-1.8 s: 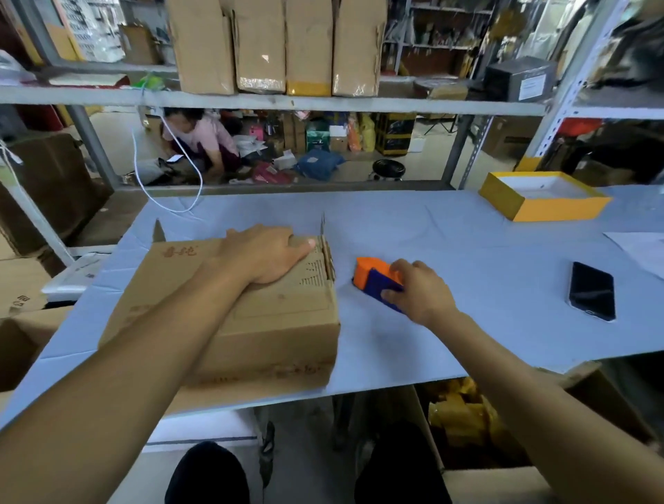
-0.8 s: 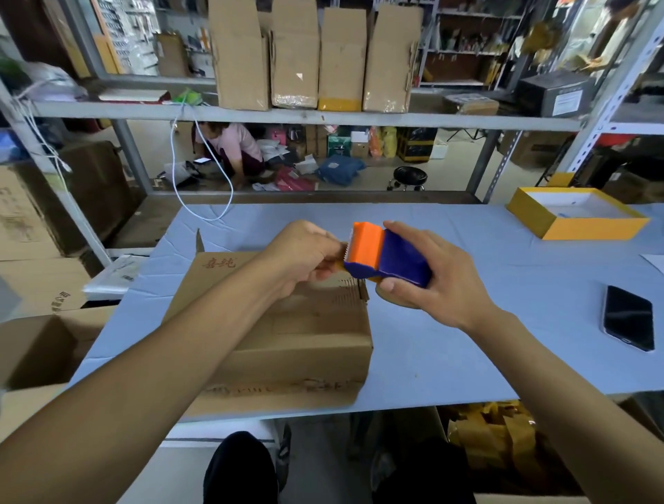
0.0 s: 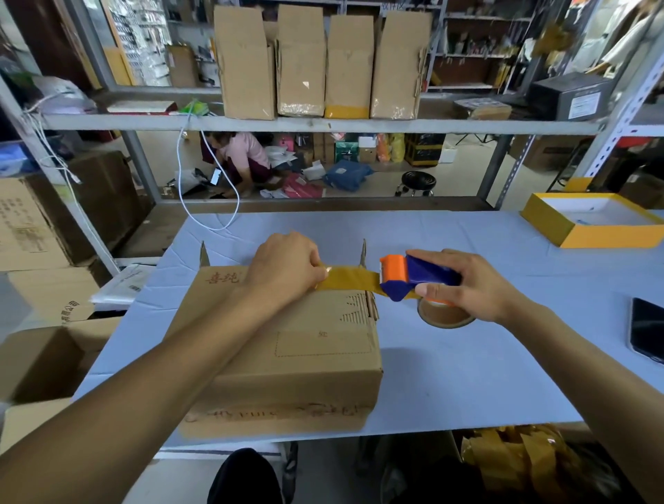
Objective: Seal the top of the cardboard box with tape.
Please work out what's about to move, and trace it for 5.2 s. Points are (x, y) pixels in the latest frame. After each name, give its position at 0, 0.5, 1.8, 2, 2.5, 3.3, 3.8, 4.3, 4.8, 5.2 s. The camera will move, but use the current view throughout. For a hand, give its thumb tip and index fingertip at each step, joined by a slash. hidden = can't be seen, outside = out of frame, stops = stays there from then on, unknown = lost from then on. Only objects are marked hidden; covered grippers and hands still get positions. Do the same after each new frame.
orange and blue tape dispenser: (420, 283) (413, 290) (408, 303) (407, 301) (411, 308) (412, 304) (419, 281) (428, 284) (422, 282) (404, 287)
left hand: (325, 266)/(318, 262) (376, 269)/(351, 285) (375, 271)/(367, 283) (373, 272)/(364, 283) (373, 272)/(365, 285) (380, 275)/(367, 285) (377, 285)/(362, 298) (377, 286)/(358, 294) (365, 263)/(362, 278) (342, 283)/(346, 294)
right hand: (419, 285)/(410, 250) (410, 290)/(401, 259) (391, 307)/(382, 278) (390, 305)/(383, 281) (390, 303)/(385, 277) (401, 306)/(399, 278) (409, 281)/(414, 254) (421, 287)/(421, 257) (421, 289)/(411, 243) (399, 295)/(393, 243)

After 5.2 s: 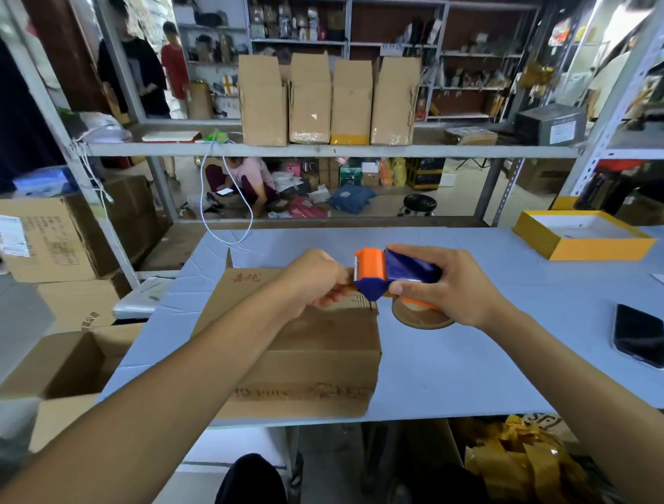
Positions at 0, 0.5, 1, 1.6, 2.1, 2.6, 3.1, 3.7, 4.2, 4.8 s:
orange and blue tape dispenser: (397, 279) (395, 282) (429, 288) (411, 292) (405, 298) (403, 301) (417, 318) (407, 319) (409, 335) (423, 296)
left hand: (346, 279)/(350, 287) (346, 280)/(345, 292) (341, 282)/(329, 289) (322, 285)/(311, 286) (343, 293)/(360, 275) (375, 293)/(374, 284) (383, 295)/(370, 290) (379, 301)/(371, 318) (380, 301)/(372, 320) (376, 283)/(376, 299)
right hand: (392, 283)/(389, 244) (392, 288)/(385, 247) (425, 291)/(417, 255) (406, 297)/(398, 263) (406, 298)/(397, 267) (406, 299)/(397, 269) (416, 323)/(409, 288) (397, 324)/(390, 290) (398, 331)/(393, 306) (420, 300)/(416, 261)

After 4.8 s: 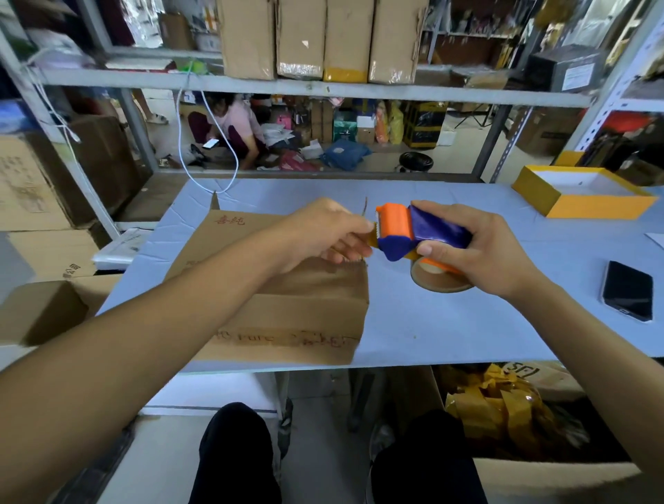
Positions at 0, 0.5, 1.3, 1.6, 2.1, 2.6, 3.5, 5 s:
orange and blue tape dispenser: (421, 239) (426, 250) (410, 264) (413, 265) (405, 281) (404, 286) (399, 276) (388, 274)
left hand: (371, 226)/(370, 243) (306, 236)/(298, 244) (359, 252)/(371, 244) (381, 276)/(374, 249) (378, 275)/(368, 276) (377, 273)/(366, 282) stops
right hand: (418, 243)/(415, 202) (419, 258)/(415, 214) (408, 268)/(400, 232) (411, 270)/(405, 234) (399, 290)/(391, 254) (391, 292)/(384, 260) (390, 284)/(380, 248) (376, 284)/(368, 263)

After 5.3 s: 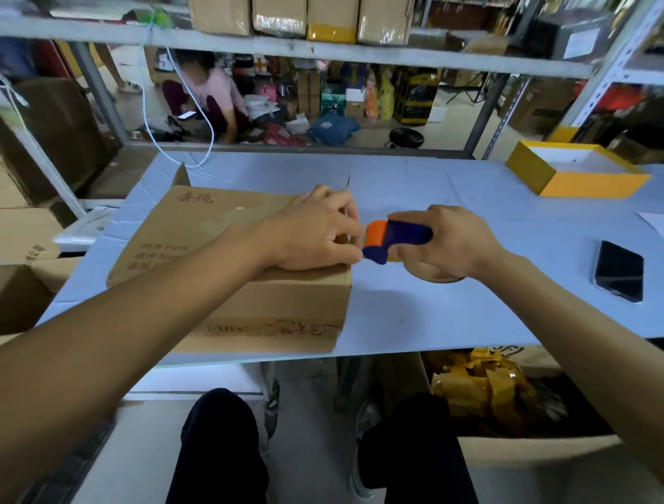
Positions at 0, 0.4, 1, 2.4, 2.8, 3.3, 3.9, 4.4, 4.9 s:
large cardboard box with red print: (239, 268) (237, 274) (197, 271) (188, 265) (188, 269) (187, 272) (193, 277) (199, 264) (192, 268)
orange and blue tape dispenser: (399, 239) (389, 246) (417, 249) stops
left hand: (363, 255)/(356, 257) (357, 268)/(320, 228) (149, 290)/(180, 261) (170, 283)/(172, 242) (173, 292)/(169, 244) (177, 294)/(170, 245) (205, 265)/(175, 262) (218, 293)/(172, 261) (209, 280)/(197, 255)
right hand: (394, 242)/(388, 211) (401, 265)/(397, 235) (200, 282)/(206, 246) (180, 284)/(211, 246) (175, 292)/(193, 240) (173, 302)/(191, 236) (213, 277)/(228, 236) (224, 297)/(240, 243) (235, 278)/(238, 252)

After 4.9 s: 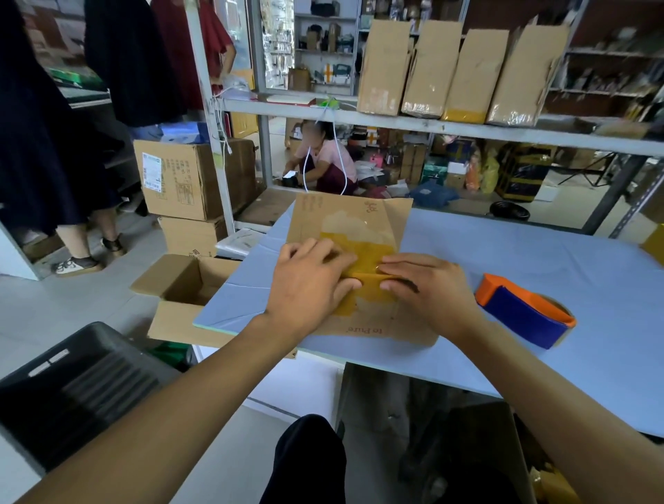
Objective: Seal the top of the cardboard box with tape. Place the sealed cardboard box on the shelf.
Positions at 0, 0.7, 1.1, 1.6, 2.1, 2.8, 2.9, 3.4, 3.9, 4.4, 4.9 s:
large cardboard box with red print: (348, 268) (343, 262) (347, 263) (348, 264) (351, 260) (338, 251) (342, 251) (334, 223) (324, 197) (322, 191) (322, 191)
left hand: (360, 278)/(351, 259) (370, 273)/(375, 257) (369, 271)/(371, 267) (345, 264)/(345, 261) (344, 245)/(333, 215) (321, 241)/(281, 215) (317, 241)/(279, 212) (310, 222)/(276, 158) (299, 207)/(287, 165) (288, 198)/(283, 160) (349, 117)/(341, 99)
right hand: (380, 280)/(380, 264) (382, 275)/(374, 255) (383, 272)/(377, 261) (382, 272)/(376, 260) (397, 270)/(390, 256) (429, 237)/(414, 218) (432, 239)/(417, 209) (381, 219)/(406, 165) (361, 207)/(368, 170) (380, 210)/(387, 181) (414, 128)/(410, 126)

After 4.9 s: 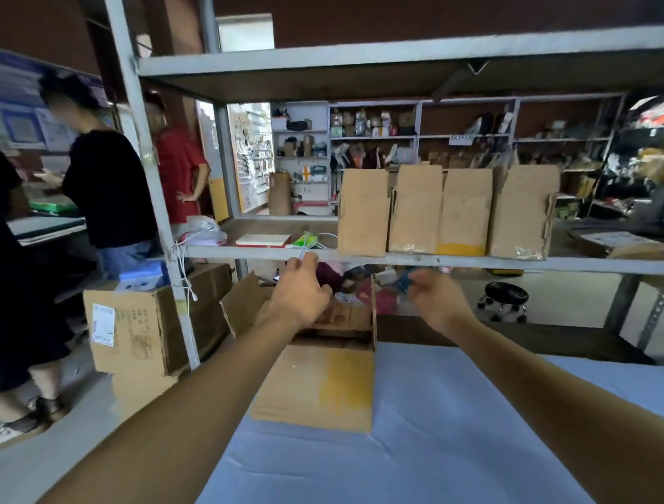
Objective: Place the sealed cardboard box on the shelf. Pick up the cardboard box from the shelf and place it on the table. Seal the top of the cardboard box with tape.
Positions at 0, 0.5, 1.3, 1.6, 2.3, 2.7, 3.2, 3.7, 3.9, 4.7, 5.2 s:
small plain cardboard box: (364, 213) (364, 209) outside outside outside outside outside outside outside outside outside
left hand: (330, 283)/(318, 259) (356, 252)/(343, 215) outside outside outside outside outside outside outside outside outside/(466, 463)
right hand: (412, 289)/(406, 282) (368, 249)/(390, 205) outside/(532, 496) outside outside outside outside outside outside outside outside

